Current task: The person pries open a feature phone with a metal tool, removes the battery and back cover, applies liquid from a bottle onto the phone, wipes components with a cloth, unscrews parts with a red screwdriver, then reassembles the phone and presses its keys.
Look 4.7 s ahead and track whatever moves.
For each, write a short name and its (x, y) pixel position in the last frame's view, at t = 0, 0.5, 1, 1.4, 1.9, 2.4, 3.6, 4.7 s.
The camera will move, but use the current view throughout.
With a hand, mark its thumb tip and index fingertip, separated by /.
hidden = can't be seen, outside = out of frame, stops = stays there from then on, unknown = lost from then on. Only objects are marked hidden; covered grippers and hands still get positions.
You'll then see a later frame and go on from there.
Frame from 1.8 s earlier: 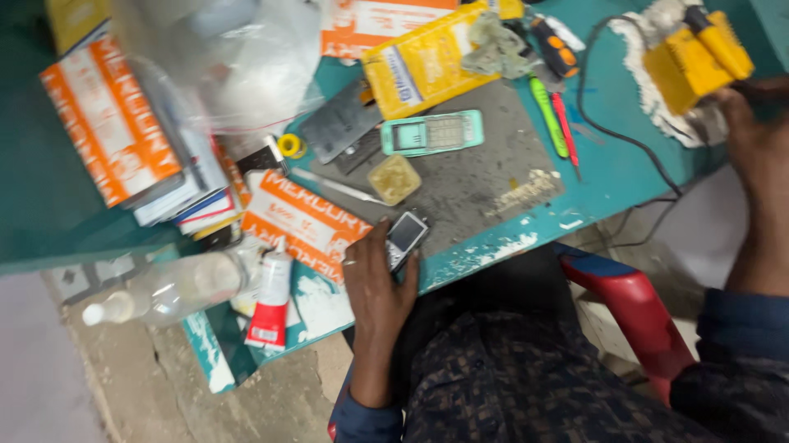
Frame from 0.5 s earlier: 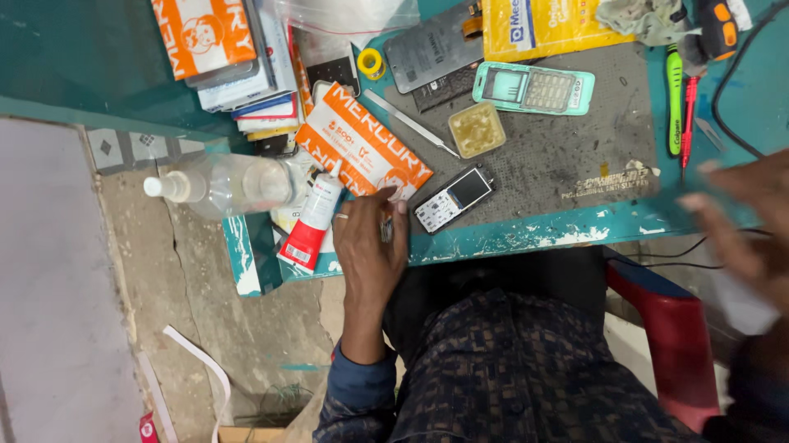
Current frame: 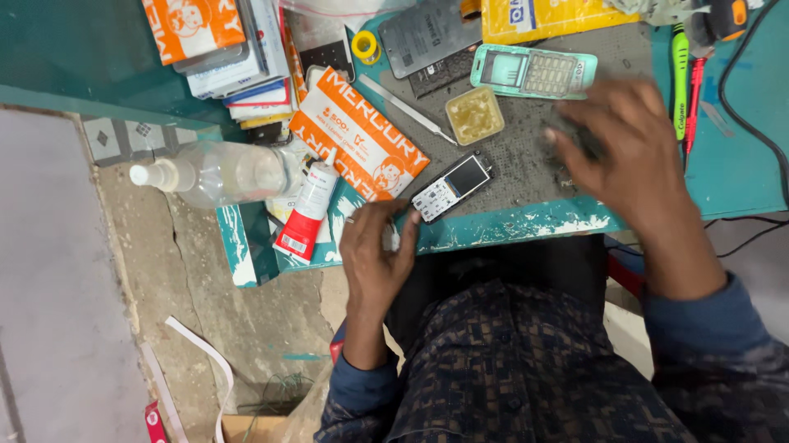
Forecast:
mint green phone front housing with keypad: (534, 73) (548, 60) (355, 250) (343, 271) (467, 201) (481, 203) (461, 186) (313, 259)
clear spray bottle: (216, 174) (216, 174) (216, 174) (216, 174) (216, 174) (216, 174) (216, 174) (210, 139)
green and black toothbrush: (679, 74) (679, 74) (679, 74) (679, 74) (684, 52) (709, 41) (527, 207) (656, 101)
left hand: (414, 213)/(402, 204) (471, 218)/(448, 176) (343, 248)/(324, 215) (368, 278)/(340, 247) (501, 232)/(483, 184) (499, 213)/(496, 166) (482, 199)/(468, 149) (308, 268)/(281, 240)
right hand: (548, 132)/(563, 109) (570, 99)/(593, 63) (222, 251)/(145, 171) (214, 239)/(169, 147) (680, 78)/(708, 67) (720, 75)/(724, 59) (558, 234)/(546, 199) (182, 194)/(84, 157)

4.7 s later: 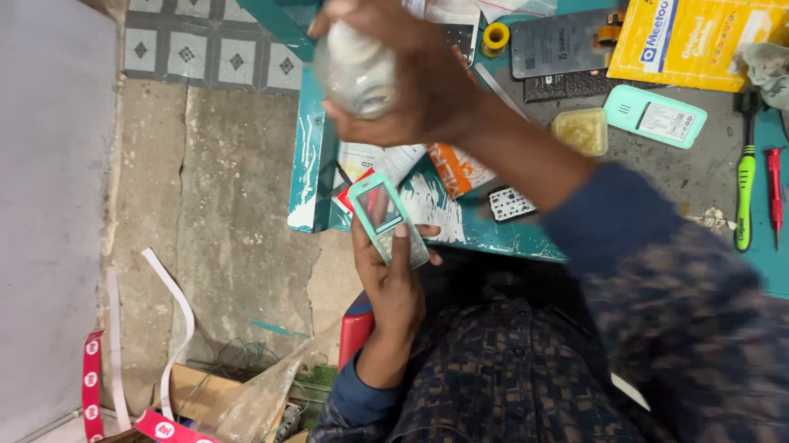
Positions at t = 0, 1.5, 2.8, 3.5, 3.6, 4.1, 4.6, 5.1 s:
mint green phone front housing with keypad: (387, 221) (445, 232) (617, 212) (607, 230) (607, 230) (611, 226) (606, 222) (597, 216)
clear spray bottle: (357, 68) (323, 104) stops
grey-green wiping cloth: (767, 71) (767, 71) (700, 186) (631, 230) (633, 233) (645, 247) (620, 213) (629, 214)
left hand: (401, 225)/(375, 192) (456, 235)/(449, 206) (632, 226)/(623, 169) (613, 257)/(613, 194) (610, 256)/(613, 193) (609, 252)/(618, 186) (604, 248)/(608, 184) (598, 251)/(602, 184)
right hand: (342, 107)/(334, 27) (314, 162)/(304, 11) (708, 201)/(733, 178) (650, 259)/(648, 225) (646, 257)/(649, 228) (641, 253)/(652, 232) (644, 265)/(641, 247) (649, 249)/(651, 222)

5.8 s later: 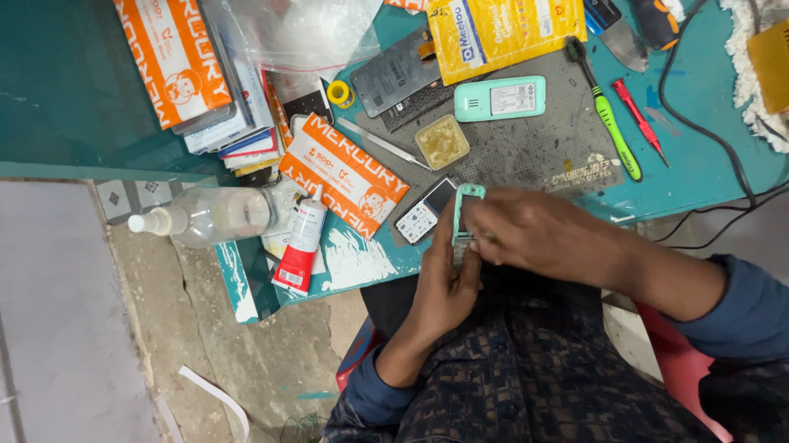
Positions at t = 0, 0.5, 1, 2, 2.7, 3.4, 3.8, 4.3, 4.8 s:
mint green phone front housing with keypad: (466, 221) (446, 225) (487, 180) (480, 188) (463, 201) (468, 203) (458, 244) (435, 234) (454, 254)
black feature phone body: (424, 212) (428, 208) (433, 205) (454, 198) (467, 194) (463, 221) (461, 233) (444, 225) (453, 242)
grey-green wiping cloth: (524, 112) (579, 25) (559, 24) stops
left hand: (475, 246)/(458, 193) (453, 231)/(438, 191) (441, 213)/(415, 174) (411, 196)/(436, 160) (459, 206)/(447, 166) (442, 203)/(452, 183) (394, 188)/(429, 217) (381, 163)/(409, 203) (409, 210)/(428, 227)
right hand: (479, 239)/(488, 222) (577, 26)/(603, 4) (497, 211)/(491, 185) (502, 223)/(501, 191) (475, 235)/(476, 198) (493, 239)/(487, 204) (488, 253)/(477, 214) (467, 262)/(463, 230) (480, 266)/(471, 240)

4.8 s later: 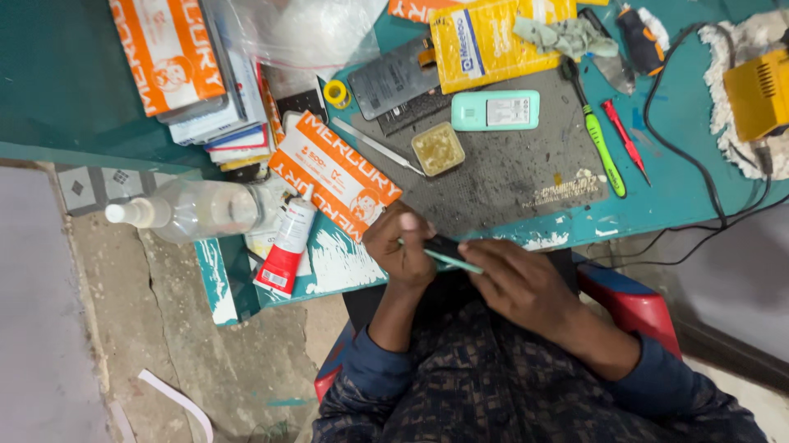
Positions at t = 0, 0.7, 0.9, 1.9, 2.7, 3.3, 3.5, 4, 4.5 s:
black feature phone body: (448, 249) (476, 213) (481, 192) stops
red screwdriver: (625, 139) (625, 139) (625, 139) (524, 160) (592, 179) (626, 163) (595, 165) (586, 221) (572, 245)
small square tub of yellow flux: (438, 149) (438, 149) (438, 149) (435, 144) (394, 147) stops
left hand: (409, 213)/(424, 232) (390, 239)/(380, 234) (420, 236)/(410, 229) (448, 163)/(417, 104) (465, 151)/(459, 149) (451, 180)/(437, 181) (434, 215)/(410, 220) (472, 254)/(445, 242) (484, 265)/(466, 238)
right hand: (474, 273)/(467, 247) (495, 240)/(461, 218) (530, 188)/(524, 179) (492, 205)/(514, 160) (563, 214)/(580, 173) (607, 171)/(617, 159) (578, 174)/(603, 158) (567, 225)/(656, 190) (545, 248)/(623, 213)

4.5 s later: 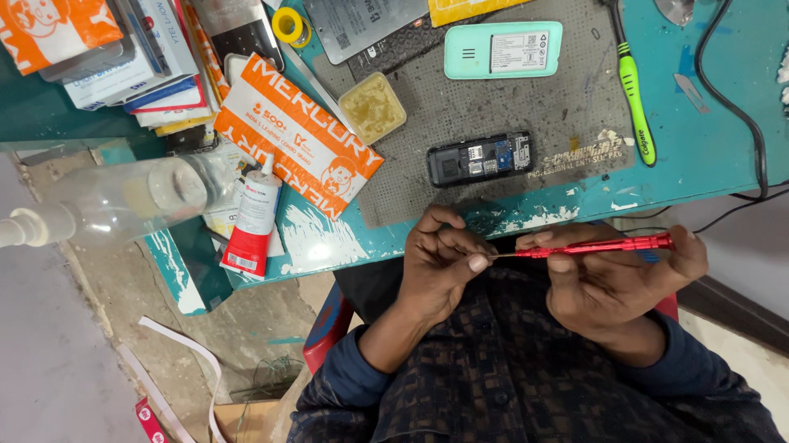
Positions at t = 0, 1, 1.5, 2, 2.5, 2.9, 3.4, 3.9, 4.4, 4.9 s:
red screwdriver: (592, 247) (576, 150) (492, 141) (487, 136) (474, 131) (486, 139) (475, 142) (467, 142) (465, 153) (473, 145)
left hand: (481, 259)/(460, 224) (479, 180)/(446, 180) (475, 171)/(457, 137) (492, 185)/(458, 142) (492, 184)/(451, 141) (489, 186)/(451, 141) (490, 186)/(450, 142) (491, 190)/(449, 144) (490, 189)/(449, 143) (488, 186)/(441, 134)
right hand: (556, 246)/(669, 222) (533, 171)/(629, 120) (478, 147)/(508, 131) (475, 150)/(492, 118) (477, 151)/(479, 115) (469, 150)/(492, 108) (469, 151)/(480, 122) (468, 159)/(476, 143) (471, 164)/(472, 146) (468, 151)/(480, 121)

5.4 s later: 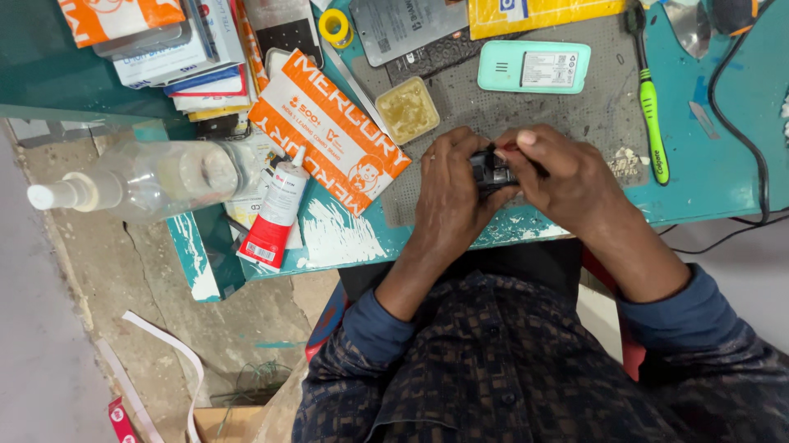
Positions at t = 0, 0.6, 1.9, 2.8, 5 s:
red screwdriver: (510, 149) (445, 83) (495, 87) (628, 66) (734, 112)
small square tub of yellow flux: (407, 110) (406, 113) (479, 104) (488, 98) (488, 98)
orange and white Mercury packet: (329, 130) (328, 128) (305, 143) (313, 124) (313, 124)
left hand: (512, 193)/(481, 137) (387, 209)/(370, 187) (326, 230)/(319, 215) (418, 100)/(411, 98) unknown
right hand: (503, 157)/(521, 123) (440, 139)/(420, 102) (471, 151)/(473, 79) (606, 75)/(635, 34) (778, 119)/(742, 137)

